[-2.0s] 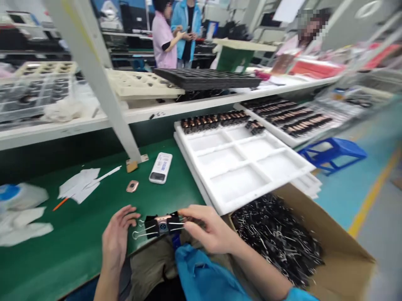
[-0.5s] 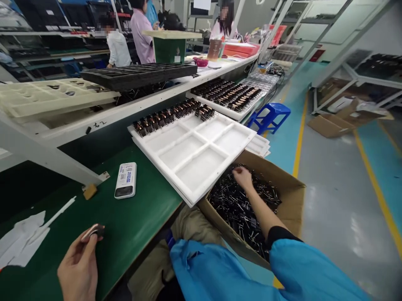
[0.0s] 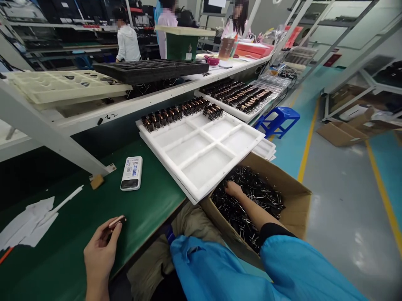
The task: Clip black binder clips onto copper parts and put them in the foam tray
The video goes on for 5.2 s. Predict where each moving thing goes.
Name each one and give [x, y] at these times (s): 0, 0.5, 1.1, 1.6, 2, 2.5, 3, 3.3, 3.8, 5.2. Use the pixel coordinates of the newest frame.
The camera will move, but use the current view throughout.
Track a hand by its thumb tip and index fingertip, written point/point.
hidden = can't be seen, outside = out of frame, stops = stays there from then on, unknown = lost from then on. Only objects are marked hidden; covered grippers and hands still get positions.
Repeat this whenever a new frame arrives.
square copper part: [118, 222] [114, 225] [105, 240] [113, 239] [113, 233] [98, 235] [103, 233] [104, 233] [108, 232] [123, 242]
black binder clip: hidden [234, 213] [128, 226] [128, 229] [124, 227] [105, 245] [110, 243] [111, 243] [114, 242] [118, 247]
black binder clip: hidden hidden hidden hidden hidden hidden hidden hidden [241, 184] [136, 234]
left hand: [122, 224]/[118, 219] [117, 224]/[114, 218] [109, 236]/[111, 227] [117, 235]/[117, 224] [116, 234]/[113, 224] [102, 232]/[96, 227] [107, 230]/[102, 226] [108, 230]/[104, 227] [112, 230]/[106, 225] [132, 237]/[135, 227]
right hand: [223, 185]/[226, 185] [236, 212]/[235, 221] [131, 222]/[133, 221] [131, 225]/[129, 225] [127, 229]/[124, 220] [221, 187]/[226, 194] [215, 183]/[216, 187] [233, 188]/[236, 187] [238, 174]/[240, 183] [139, 225]/[139, 228]

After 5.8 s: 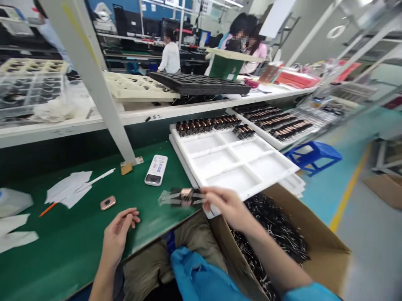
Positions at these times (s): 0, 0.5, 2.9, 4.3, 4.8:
square copper part: [187, 196] [240, 131] [235, 135] stops
black binder clip: [175, 196] [236, 129] hidden hidden hidden
black binder clip: [197, 197] [244, 134] hidden hidden hidden
square copper part: [108, 202] [108, 202] [126, 224] [98, 235] [126, 217]
black binder clip: hidden hidden [237, 194] [149, 218] [143, 220]
left hand: [130, 215]/[134, 209] [138, 216]/[139, 211] [144, 219]/[143, 213] [140, 221]/[141, 213] [135, 220]/[132, 210]
right hand: [203, 192]/[196, 194] [243, 135]/[241, 136] [222, 208]/[223, 193] [154, 215]/[150, 213] [164, 245]/[153, 223]

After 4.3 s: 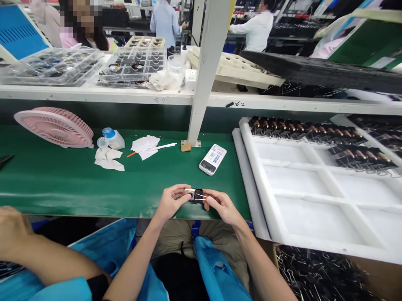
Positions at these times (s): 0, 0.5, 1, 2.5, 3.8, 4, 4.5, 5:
square copper part: [190, 194] [186, 190] [184, 184] [188, 190] [194, 199] [194, 199] [193, 214] [360, 151]
black binder clip: [198, 196] [193, 195] [183, 194] [187, 199] [184, 200] [183, 200] [185, 210] [351, 146]
black binder clip: hidden hidden hidden [245, 212] [202, 199] [201, 199] [202, 216] [366, 158]
left hand: [192, 195]/[191, 188] [188, 191]/[185, 181] [186, 184]/[182, 177] [190, 191]/[188, 183] [197, 201]/[199, 194] [197, 201]/[199, 193] [192, 203]/[196, 194] [147, 170]/[136, 164]
right hand: [206, 197]/[198, 192] [212, 229]/[201, 202] [295, 247]/[296, 247] [255, 210]/[251, 194] [209, 195]/[204, 195] [208, 196]/[203, 195] [204, 225]/[204, 221] [366, 159]/[366, 159]

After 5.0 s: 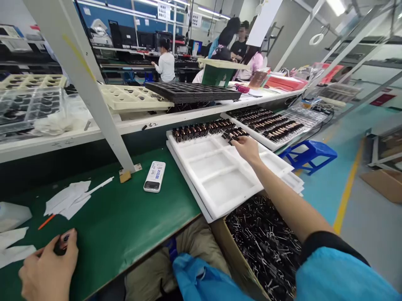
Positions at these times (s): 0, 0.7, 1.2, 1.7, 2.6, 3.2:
square copper part: [65, 239] [128, 213] [141, 215] [140, 217] [139, 220] [132, 224]
black binder clip: hidden hidden hidden hidden [266, 179] [152, 215]
left hand: [80, 231]/[62, 233] [134, 215]/[125, 207] [146, 216]/[138, 207] [143, 218]/[136, 211] [140, 221]/[138, 213] [132, 221]/[130, 215]
right hand: [233, 140]/[235, 140] [226, 139]/[231, 137] [266, 199]/[266, 200] [231, 205]/[236, 209] [228, 203]/[218, 191] [155, 206]/[154, 210]

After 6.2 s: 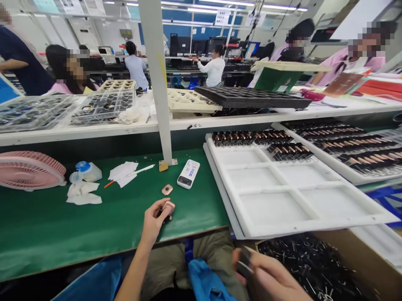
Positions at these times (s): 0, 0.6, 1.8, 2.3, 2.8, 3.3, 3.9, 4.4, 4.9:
square copper part: [169, 207] [170, 217] [241, 186] [279, 151] [276, 153] [272, 150] stops
black binder clip: [166, 217] [159, 217] [229, 179] [273, 148] [270, 148] [269, 148] hidden hidden hidden
black binder clip: hidden [182, 214] [253, 191] [285, 155] [282, 157] [277, 156] hidden hidden hidden
square copper part: [167, 190] [167, 190] [167, 190] [167, 190] [167, 190] [166, 190] [165, 197] [161, 199] [164, 201]
left hand: [171, 206]/[170, 200] [171, 215]/[173, 209] [160, 193]/[158, 191] [164, 190]/[163, 188] [167, 191]/[164, 188] [168, 191]/[164, 187] [167, 201]/[162, 195] [163, 199]/[159, 195] [165, 201]/[164, 197]

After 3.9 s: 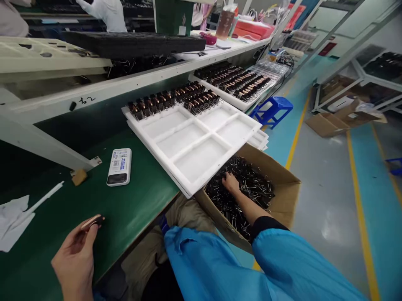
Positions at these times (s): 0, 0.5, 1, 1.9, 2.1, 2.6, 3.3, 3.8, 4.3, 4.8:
square copper part: [92, 222] [86, 229] [87, 232] [93, 237] [94, 235] [86, 230] [90, 230] [96, 229] [96, 229] [93, 232]
black binder clip: hidden hidden hidden [113, 225] [111, 227] [96, 241] [97, 242] [101, 240] stops
left hand: [97, 224]/[90, 221] [91, 227]/[85, 224] [90, 230]/[91, 222] [98, 233]/[99, 224] [97, 234]/[98, 224] [88, 228]/[82, 223] [95, 227]/[87, 223] [101, 229]/[93, 223] [103, 227]/[93, 223] [98, 231]/[93, 225]
right hand: [223, 178]/[224, 175] [214, 174]/[216, 174] unknown

